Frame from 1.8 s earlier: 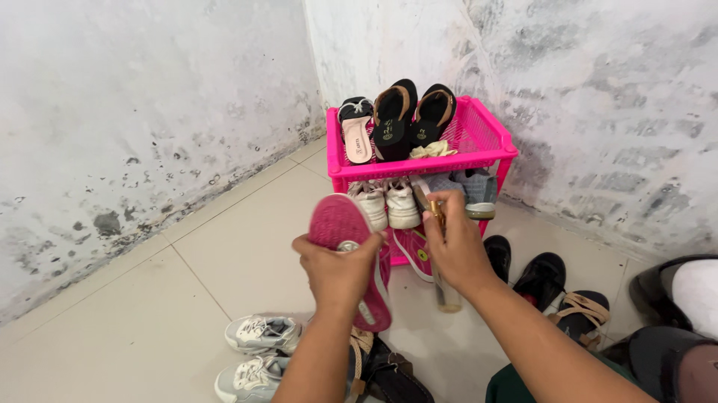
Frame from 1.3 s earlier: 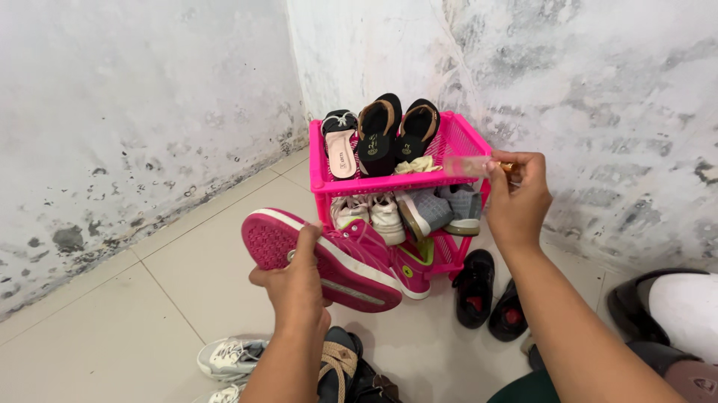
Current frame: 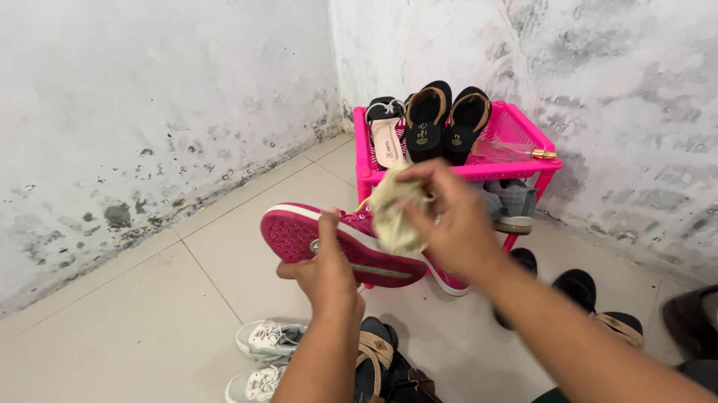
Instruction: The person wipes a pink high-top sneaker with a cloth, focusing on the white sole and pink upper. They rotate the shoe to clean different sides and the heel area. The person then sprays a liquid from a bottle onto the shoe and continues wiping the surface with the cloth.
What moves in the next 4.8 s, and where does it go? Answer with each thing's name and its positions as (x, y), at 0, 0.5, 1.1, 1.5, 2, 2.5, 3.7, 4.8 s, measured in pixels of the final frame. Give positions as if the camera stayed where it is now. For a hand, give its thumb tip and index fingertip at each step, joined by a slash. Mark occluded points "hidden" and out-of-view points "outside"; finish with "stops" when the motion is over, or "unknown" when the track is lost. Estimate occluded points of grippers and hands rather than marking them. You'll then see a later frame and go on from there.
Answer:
pink high-top sneaker: (346, 242) (331, 237) (344, 240) (355, 241) (364, 233) (370, 230) (382, 226) (376, 234)
pale yellow cloth: (397, 210) (430, 269) (396, 243) (438, 243) (449, 238) (472, 228) (497, 224) (431, 252)
left hand: (334, 210)/(301, 245) (310, 208)/(280, 245) (333, 216)/(305, 254) (341, 220)/(308, 249) (348, 215)/(316, 246) (334, 216)/(316, 252) (345, 217)/(333, 260) (387, 219)/(344, 248)
right hand: (403, 210)/(403, 184) (442, 268)/(429, 248) (410, 270)/(394, 244) (437, 264)/(429, 232) (438, 266)/(431, 239) (467, 239)/(463, 220) (467, 234)/(482, 214) (418, 271)/(411, 241)

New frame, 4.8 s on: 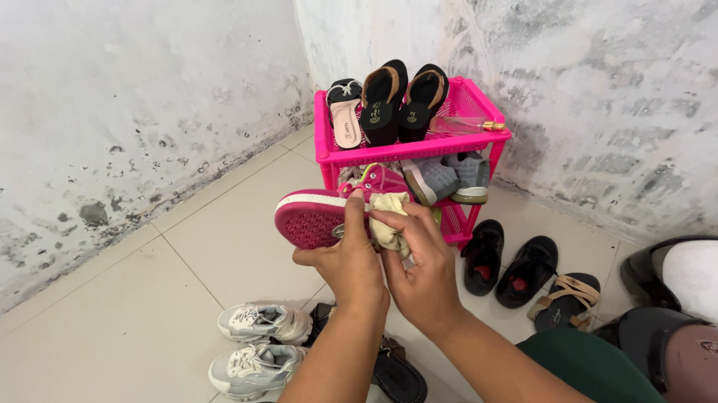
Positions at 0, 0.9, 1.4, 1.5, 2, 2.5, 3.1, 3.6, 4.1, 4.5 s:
pink high-top sneaker: (348, 210) (341, 204) (343, 205) (344, 203) (354, 199) (345, 210) (345, 212) (337, 208) (325, 206) (334, 211)
pale yellow cloth: (388, 219) (393, 214) (428, 226) (429, 225) (407, 241) (431, 205) (395, 212) (415, 187) (409, 204) (406, 194)
left hand: (356, 194)/(319, 227) (348, 186)/(306, 215) (309, 188)/(292, 228) (306, 191)/(296, 232) (307, 186)/(308, 232) (327, 188)/(307, 235) (344, 187)/(309, 228) (324, 184)/(291, 228) (303, 183)/(277, 230) (318, 186)/(291, 232)
right hand: (388, 243)/(379, 214) (394, 238)/(382, 209) (433, 213)/(428, 201) (435, 212)/(430, 199) (418, 221)/(407, 216) (420, 219)/(418, 199) (403, 240)/(388, 215) (416, 223)/(409, 190) (410, 229)/(401, 215) (407, 234)/(395, 199)

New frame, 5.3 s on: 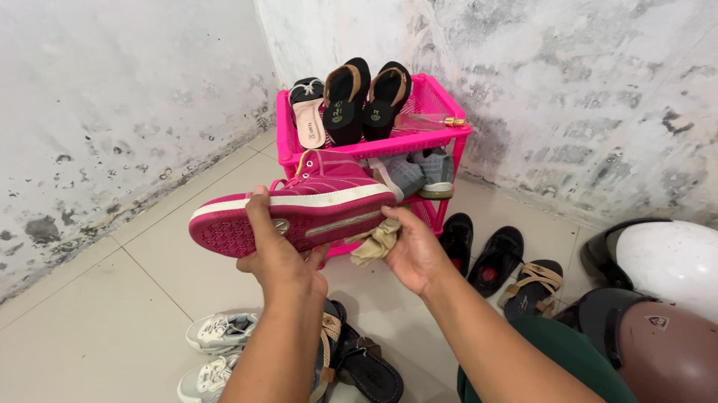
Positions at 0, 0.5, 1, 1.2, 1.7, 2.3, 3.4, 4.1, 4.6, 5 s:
pink high-top sneaker: (303, 206) (314, 201) (327, 220) (342, 225) (344, 216) (340, 227) (333, 227) (334, 238) (325, 235) (316, 221)
pale yellow cloth: (376, 241) (386, 235) (382, 190) (368, 173) (390, 201) (379, 201) (381, 216) (386, 221) (378, 242) (364, 227)
left hand: (262, 190)/(253, 232) (271, 185)/(263, 228) (326, 194)/(274, 215) (377, 213)/(308, 201) (390, 225)/(315, 190) (379, 247)/(315, 185) (368, 243)/(305, 198) (361, 231)/(302, 198) (346, 214)/(299, 196) (322, 189)/(277, 188)
right hand: (390, 208)/(371, 204) (411, 206)/(395, 200) (382, 200)/(391, 157) (373, 206)/(367, 162) (391, 218)/(387, 189) (381, 233)/(363, 214) (383, 229)/(371, 209) (387, 222)/(376, 199) (378, 242)/(362, 220) (366, 248)/(353, 225)

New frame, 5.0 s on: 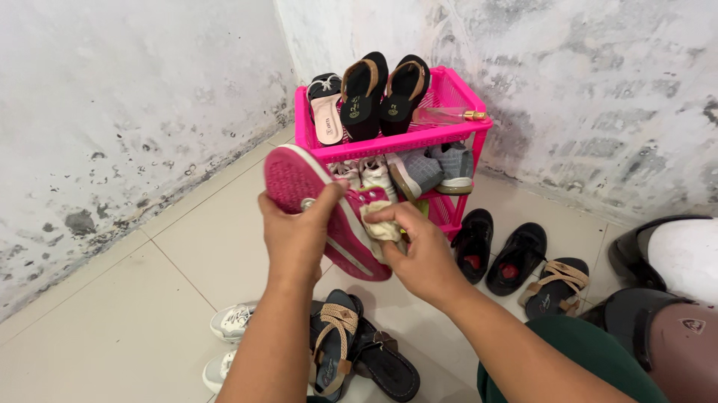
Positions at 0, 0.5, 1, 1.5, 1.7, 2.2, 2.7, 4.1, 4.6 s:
pink high-top sneaker: (334, 215) (327, 208) (321, 208) (306, 202) (306, 201) (322, 198) (349, 187) (331, 212) (326, 203)
pale yellow cloth: (381, 222) (367, 217) (400, 216) (383, 212) (395, 231) (400, 256) (397, 248) (391, 183) (346, 206)
left hand: (340, 183)/(296, 183) (328, 178)/(288, 185) (307, 174)/(273, 187) (286, 173)/(251, 190) (275, 173)/(248, 194) (256, 185)/(271, 203) (281, 185)/(311, 199) (309, 193)/(319, 194) (310, 193)/(320, 192)
right hand: (384, 242)/(371, 219) (375, 244)/(357, 215) (400, 224)/(389, 199) (383, 229)/(374, 205) (398, 224)/(391, 206) (407, 218)/(392, 210) (421, 183)/(396, 181) (389, 196)/(383, 173) (353, 227)/(337, 209)

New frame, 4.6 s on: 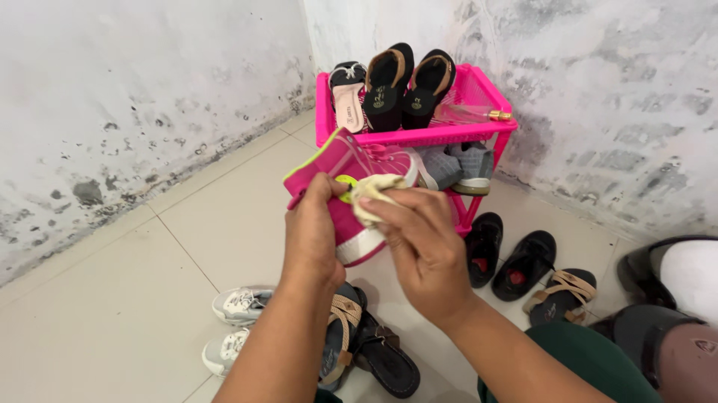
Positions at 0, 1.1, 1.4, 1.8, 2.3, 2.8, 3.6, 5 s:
pink high-top sneaker: (350, 193) (356, 197) (364, 202) (394, 223) (365, 211) (398, 222) (365, 205) (391, 217)
pale yellow cloth: (376, 197) (394, 217) (400, 218) (472, 202) (406, 235) (461, 201) (392, 248) (460, 192)
left hand: (336, 181)/(344, 181) (336, 187)/(344, 188) (352, 193)/(362, 201) (382, 213)/(389, 222) (353, 201)/(361, 209) (383, 218)/(385, 223) (352, 200)/(362, 208) (367, 212)/(373, 224)
right hand: (381, 220)/(368, 199) (390, 229)/(385, 208) (399, 220)/(390, 198) (469, 179)/(463, 179) (392, 229)/(390, 220) (455, 186)/(454, 184) (378, 240)/(379, 223) (448, 182)/(450, 175)

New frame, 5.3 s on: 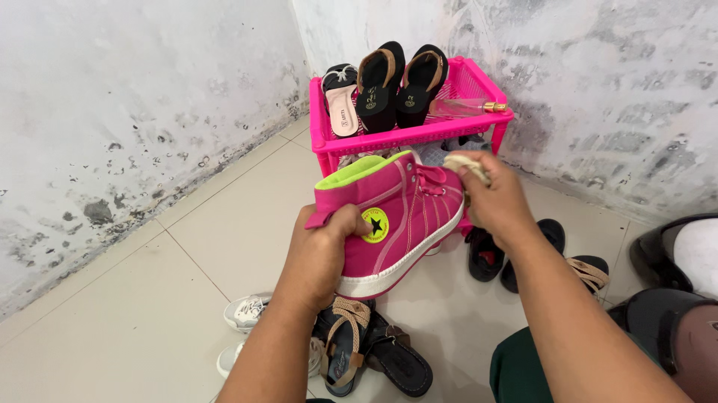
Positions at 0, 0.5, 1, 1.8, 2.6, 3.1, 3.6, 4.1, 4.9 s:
pink high-top sneaker: (387, 221) (351, 211) (354, 209) (375, 226) (344, 205) (363, 215) (345, 203) (377, 214) (335, 207)
pale yellow cloth: (467, 168) (405, 221) (402, 202) (437, 172) (369, 216) (436, 173) (362, 221) (478, 170) (358, 237)
left hand: (356, 217)/(366, 227) (330, 207)/(341, 215) (330, 208)/(341, 212) (336, 215)/(346, 213) (321, 203)/(327, 201) (335, 209)/(339, 207) (320, 204)/(325, 204) (339, 208)/(348, 201) (305, 203)/(314, 199)
right hand: (460, 172)/(452, 164) (394, 221)/(391, 206) (404, 216)/(390, 197) (451, 187)/(432, 184) (376, 250)/(351, 226) (440, 190)/(428, 168) (375, 248)/(351, 224) (470, 169)/(470, 153) (365, 262)/(342, 246)

